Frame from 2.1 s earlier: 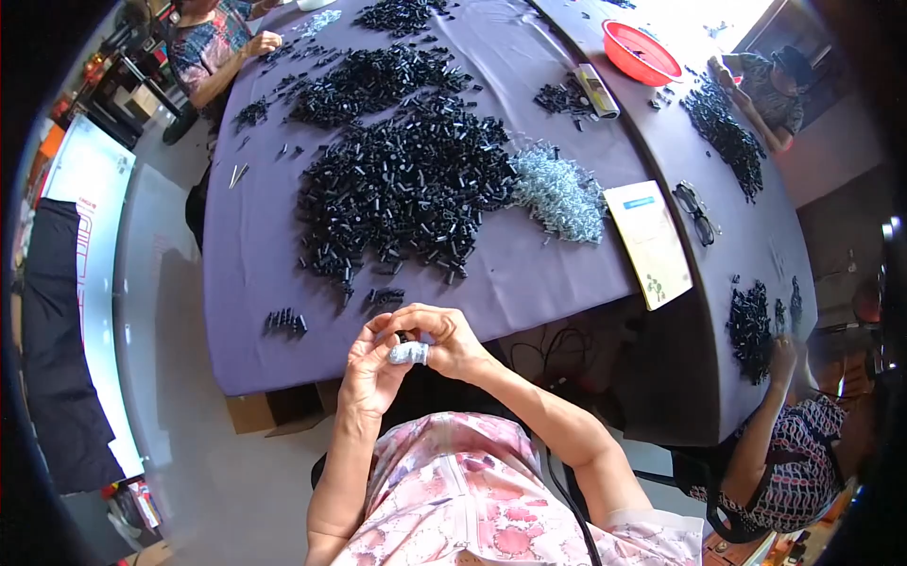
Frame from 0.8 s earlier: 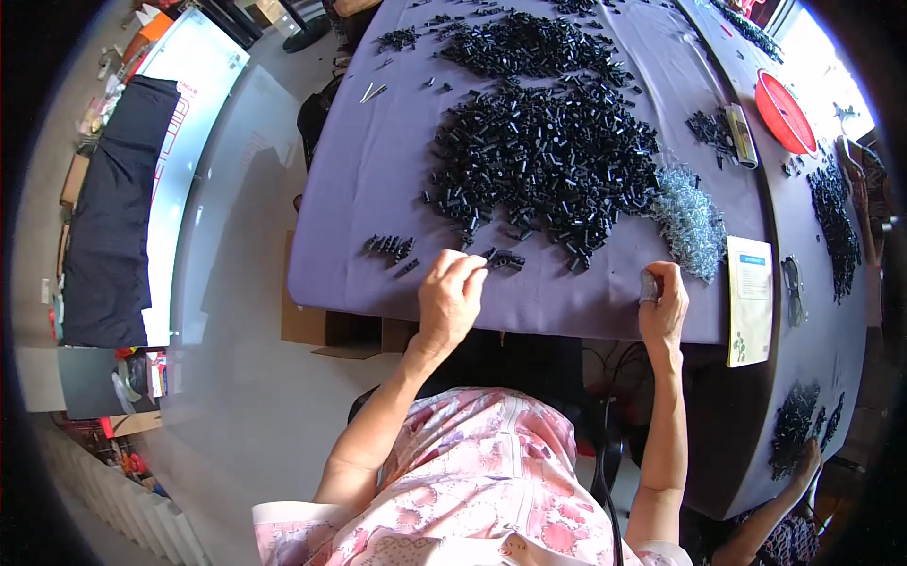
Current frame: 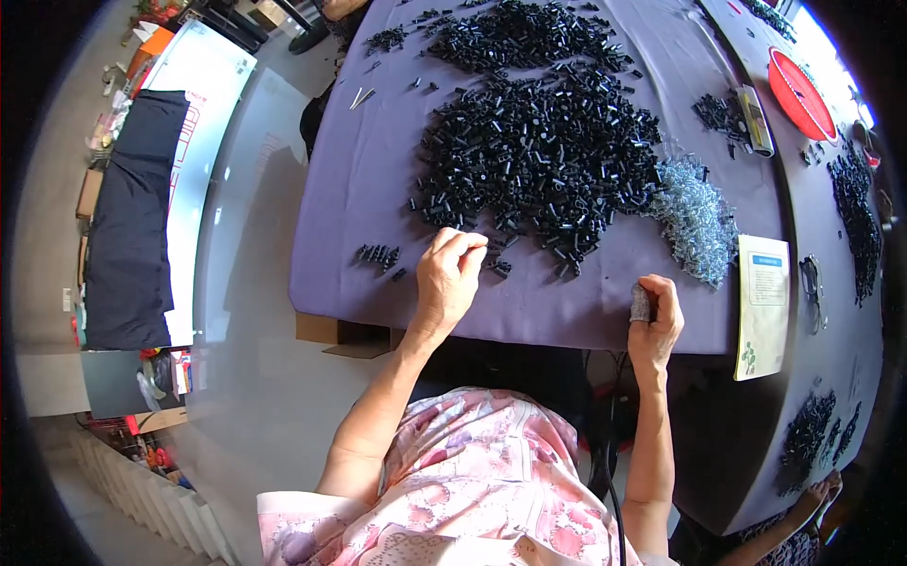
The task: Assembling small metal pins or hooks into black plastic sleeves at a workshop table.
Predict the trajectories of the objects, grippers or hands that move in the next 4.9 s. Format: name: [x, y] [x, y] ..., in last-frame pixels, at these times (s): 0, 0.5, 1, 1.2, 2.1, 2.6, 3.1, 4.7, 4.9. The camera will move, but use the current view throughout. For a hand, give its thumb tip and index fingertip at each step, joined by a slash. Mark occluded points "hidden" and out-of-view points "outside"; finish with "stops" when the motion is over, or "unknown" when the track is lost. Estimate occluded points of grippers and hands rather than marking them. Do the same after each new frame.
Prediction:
black plastic clip piece: hidden hidden [506, 271] [505, 299] [497, 297] [477, 281] [455, 279] [472, 279] [476, 279]
left hand: [482, 250]/[480, 243] [511, 247]/[506, 239] [504, 278]/[508, 263] [499, 296]/[500, 285] [484, 296]/[487, 288] [465, 279]/[469, 270] [444, 278]/[444, 268] [461, 276]/[465, 268] [462, 277]/[465, 266]
right hand: [644, 310]/[644, 283] [639, 309]/[641, 284] [598, 319]/[597, 296] [535, 333]/[524, 310] [519, 309]/[509, 290] [550, 252]/[536, 228] [503, 284]/[491, 266] [542, 261]/[523, 242] [541, 242]/[539, 234]

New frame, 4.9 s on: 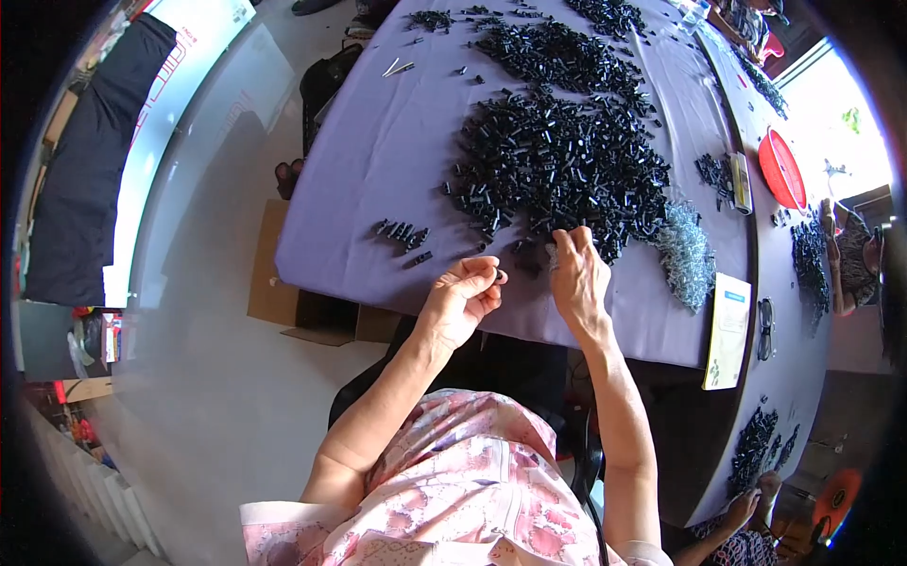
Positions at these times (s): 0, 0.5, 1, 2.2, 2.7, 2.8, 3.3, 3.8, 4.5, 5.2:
black plastic clip piece: [500, 275] [503, 276] [504, 278] [506, 281] [501, 289] [504, 294] [510, 296] [495, 296] hidden hidden
black plastic sleeve: hidden hidden [509, 284] [508, 285] [504, 295] [507, 298] [512, 300] [501, 302] hidden hidden
left hand: [486, 270]/[491, 260] [488, 275]/[493, 263] [492, 279]/[500, 263] [496, 278]/[501, 269] [492, 283]/[486, 260] [495, 287]/[491, 261] [501, 290]/[496, 262] [491, 290]/[487, 266] [421, 257]/[425, 248] [449, 259]/[447, 254]
right hand: [560, 250]/[559, 243] [538, 300]/[532, 280] [518, 304]/[513, 285] [525, 311]/[515, 289] [501, 310]/[508, 274] [495, 311]/[499, 275] [496, 310]/[502, 286] [497, 325]/[507, 282] [663, 293]/[664, 283] [652, 299]/[655, 290]

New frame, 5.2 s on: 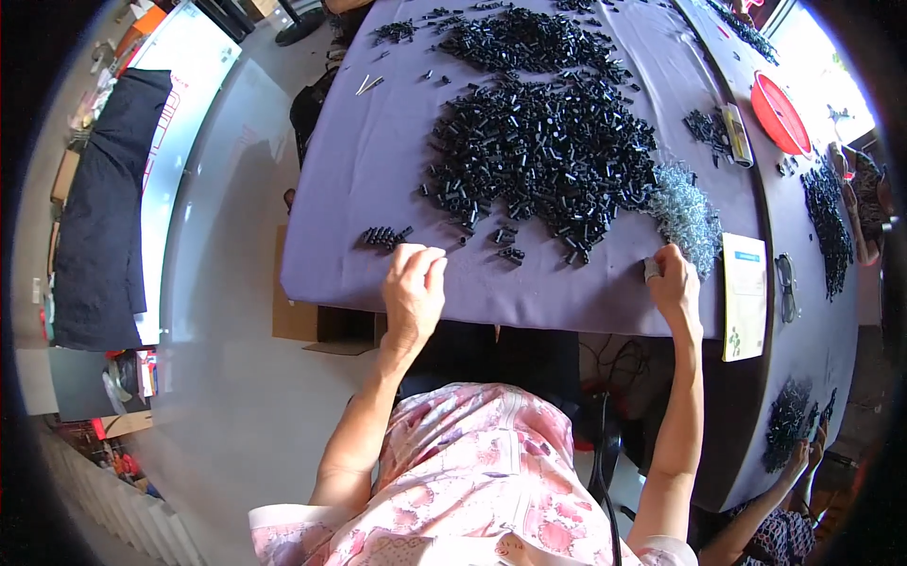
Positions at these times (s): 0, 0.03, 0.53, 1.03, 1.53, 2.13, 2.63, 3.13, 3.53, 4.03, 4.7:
black plastic clip piece: [461, 236] [461, 236] [457, 244] [482, 257] [499, 283] [507, 292] [506, 279] [494, 266] [492, 262] [495, 263] [500, 265]
left hand: [436, 258]/[432, 253] [445, 260]/[442, 255] [465, 249]/[457, 232] [482, 260]/[482, 245] [500, 290]/[498, 278] [506, 296]/[509, 286] [500, 282]/[507, 271] [486, 271]/[491, 259] stops
right hand: [657, 271]/[659, 261] [657, 272]/[659, 260] [645, 277]/[649, 265] [548, 295]/[549, 275] [524, 297]/[514, 277] [530, 296]/[519, 284] [520, 287]/[519, 277] [539, 249]/[530, 229] [562, 256]/[548, 238] [528, 232]/[526, 227] [529, 276]/[526, 260]

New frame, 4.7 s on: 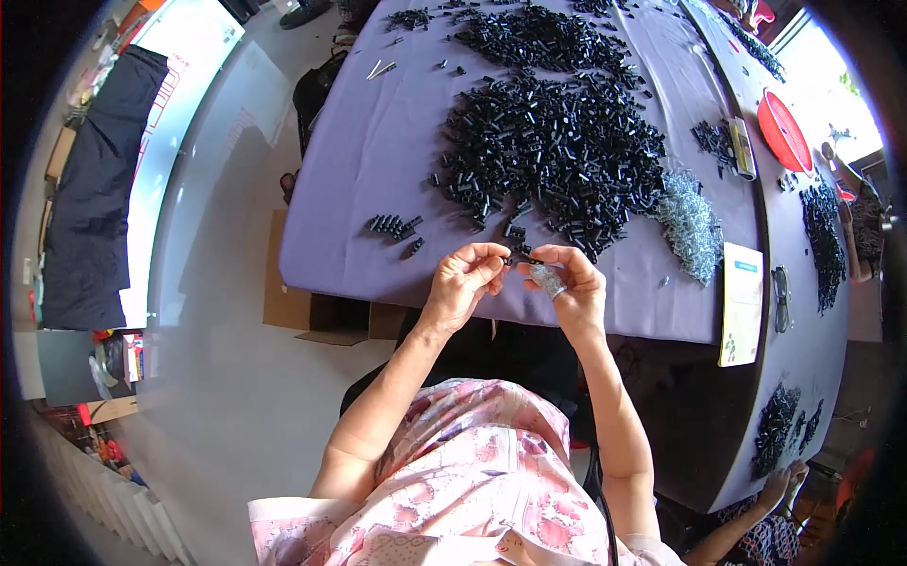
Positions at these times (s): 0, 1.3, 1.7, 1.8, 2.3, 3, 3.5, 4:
black plastic clip piece: [509, 260] [509, 265] [507, 262] [506, 265] [506, 277] [499, 279] [467, 262] [432, 245]
black plastic sleeve: [527, 259] [513, 271] [510, 267] [509, 272] [508, 281] [501, 284] hidden hidden
left hand: [495, 258]/[505, 251] [501, 264]/[503, 253] [497, 260]/[499, 245] [496, 261]/[494, 241] [498, 271]/[494, 244] [490, 274]/[487, 250] [422, 248]/[420, 239] [547, 281]/[550, 272]
right hand: [536, 273]/[535, 257] [515, 284]/[516, 272] [509, 285]/[518, 267] [506, 287]/[516, 265] [493, 296]/[500, 271] [492, 301]/[500, 266] [663, 292]/[668, 278] [642, 304]/[638, 280]

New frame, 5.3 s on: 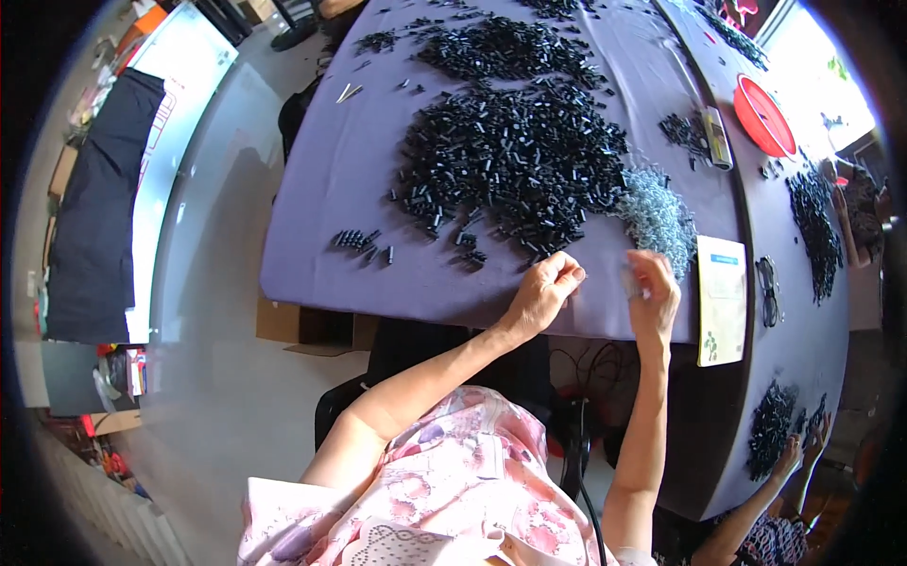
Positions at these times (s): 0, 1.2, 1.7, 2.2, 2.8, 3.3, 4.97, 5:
black plastic clip piece: hidden [488, 261] [489, 282] [491, 297] [488, 295] [471, 275] stops
left hand: [584, 271]/[579, 283] [484, 266]/[483, 261] [485, 284]/[490, 270] [482, 285]/[486, 280] [482, 286]/[486, 283] [459, 270]/[462, 265] stops
right hand: [627, 275]/[629, 258] [558, 301]/[552, 284] [519, 308]/[514, 290] [506, 312]/[506, 292] [505, 310]/[496, 291] [527, 251]/[514, 228] [541, 259]/[525, 232] [536, 254]/[520, 228]

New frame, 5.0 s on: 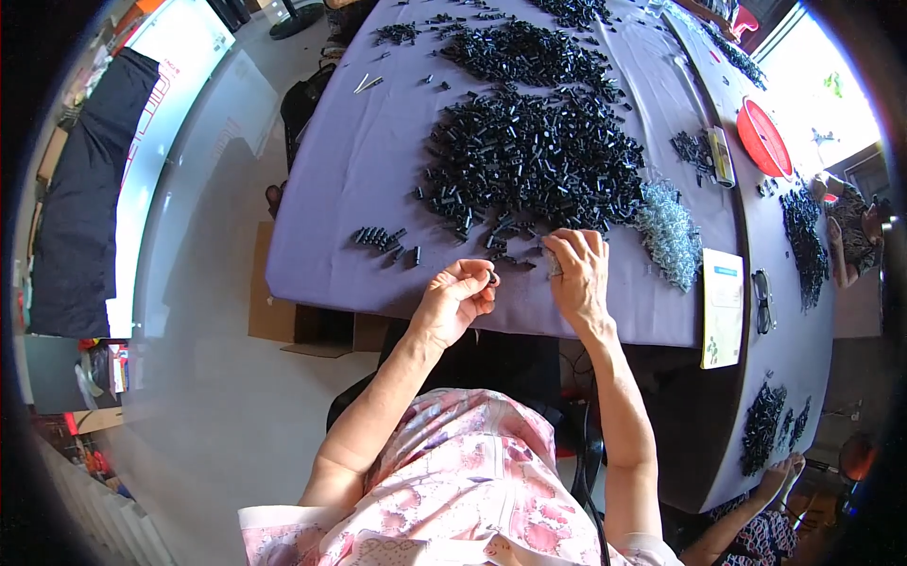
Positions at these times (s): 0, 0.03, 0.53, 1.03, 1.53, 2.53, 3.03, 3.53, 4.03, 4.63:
black plastic clip piece: [492, 277] [493, 277] [492, 276] [496, 277] [497, 280] [498, 281] [500, 290] [508, 295] [489, 293] hidden
black plastic sleeve: hidden hidden hidden [511, 285] [503, 284] [500, 285] [502, 295] [510, 299] [491, 297] hidden
left hand: [480, 273]/[486, 266] [480, 273]/[486, 266] [482, 273]/[486, 265] [482, 275]/[486, 266] [485, 276]/[487, 269] [487, 277]/[487, 265] [489, 284]/[489, 263] [492, 288]/[492, 268] [481, 284]/[476, 273] [451, 263]/[454, 255]
right hand: [562, 266]/[548, 239] [557, 261]/[545, 235] [558, 255]/[540, 229] [514, 296]/[517, 284] [507, 298]/[509, 287] [504, 297]/[509, 286] [489, 307]/[494, 279] [488, 309]/[494, 288] [546, 303]/[545, 280] [650, 277]/[650, 268]

